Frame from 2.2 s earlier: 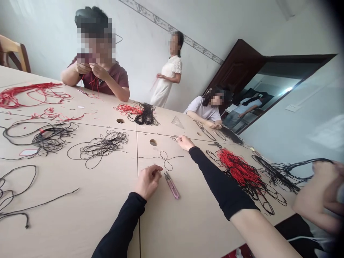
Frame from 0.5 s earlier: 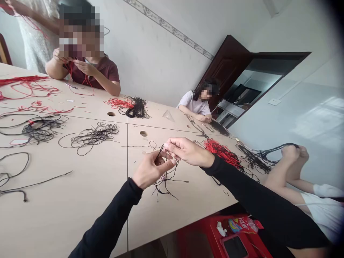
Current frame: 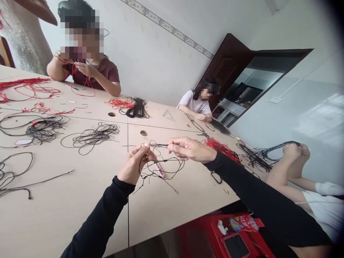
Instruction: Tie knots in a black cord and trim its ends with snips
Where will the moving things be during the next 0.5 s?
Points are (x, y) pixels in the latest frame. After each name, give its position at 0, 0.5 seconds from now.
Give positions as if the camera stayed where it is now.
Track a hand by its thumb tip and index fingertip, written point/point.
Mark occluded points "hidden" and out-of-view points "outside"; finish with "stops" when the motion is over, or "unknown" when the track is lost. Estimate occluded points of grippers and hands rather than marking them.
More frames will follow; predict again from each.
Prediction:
right hand: (169, 147)/(171, 153) (175, 136)/(173, 143)

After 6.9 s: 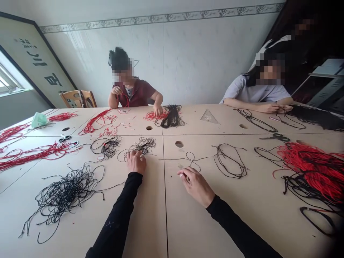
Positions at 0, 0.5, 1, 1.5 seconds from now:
pink thread snips: (184, 176) (183, 174) (196, 191) (196, 191)
left hand: (142, 156)/(143, 154) (144, 159)/(146, 159) (158, 162)/(160, 159) (162, 158)/(162, 160)
right hand: (182, 174)/(178, 176) (182, 172)/(179, 172) (197, 166)/(193, 165) (224, 163)/(222, 163)

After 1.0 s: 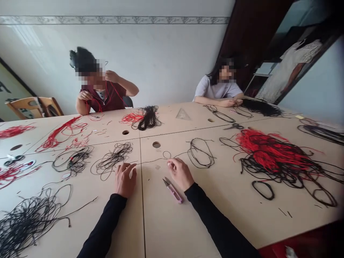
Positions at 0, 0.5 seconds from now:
right hand: (172, 165)/(168, 165) (197, 157)/(195, 158)

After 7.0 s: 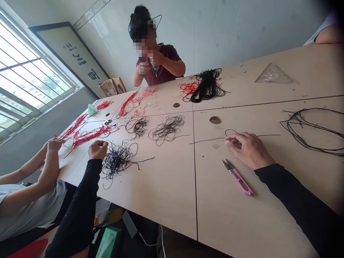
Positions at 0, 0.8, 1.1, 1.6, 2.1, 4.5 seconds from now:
black cord with knotted ends: (110, 148) (85, 129) (81, 116) (195, 135) (217, 160) (204, 162)
left hand: (107, 143)/(106, 145) (68, 118)/(72, 117) (72, 111)/(69, 108) (191, 128)/(187, 135) (215, 149)/(213, 154) (201, 136)/(205, 141)
right hand: (229, 142)/(228, 142) (229, 142)/(228, 142) (230, 142)/(229, 141) (239, 136)/(237, 136) (216, 140)/(212, 148) unknown

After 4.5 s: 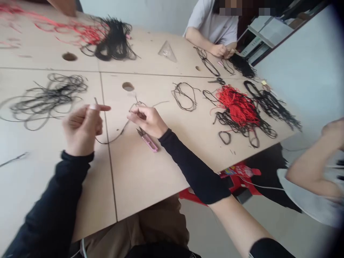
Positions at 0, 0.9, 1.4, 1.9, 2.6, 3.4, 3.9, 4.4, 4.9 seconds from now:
black cord with knotted ends: (112, 139) (120, 138) (120, 141) (113, 133) (120, 130) (122, 132) (119, 135) (120, 140) (116, 136)
left hand: (99, 103)/(109, 111) (124, 119)/(124, 130) (123, 117)/(126, 128) (113, 112)/(117, 115) (126, 125)/(130, 131) (128, 128)/(135, 130) (129, 121)/(128, 135) (129, 127)/(134, 130) (115, 115)/(120, 122)

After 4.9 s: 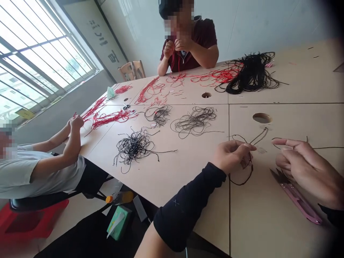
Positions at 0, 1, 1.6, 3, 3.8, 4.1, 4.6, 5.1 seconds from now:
black cord with knotted ends: (247, 163) (251, 162) (253, 166) (258, 168) (269, 170) (273, 169) (272, 160) (267, 165)
short thin black cord: (312, 147) (312, 147) (312, 147) (312, 147) (312, 147) (312, 147) (285, 141) (268, 142)
left hand: (257, 144)/(256, 152) (266, 146)/(261, 154) (275, 150)/(269, 159) (278, 150)/(270, 163) (270, 142)/(275, 151) (262, 141)/(259, 142) (235, 130)/(247, 130) (271, 145)/(262, 150)
right hand: (277, 146)/(271, 144) (276, 158)/(279, 159) (282, 148)/(278, 149) (282, 144)/(271, 150) (283, 147)/(273, 152) (282, 147)/(271, 151) (296, 140)/(286, 144) (284, 144)/(272, 147)

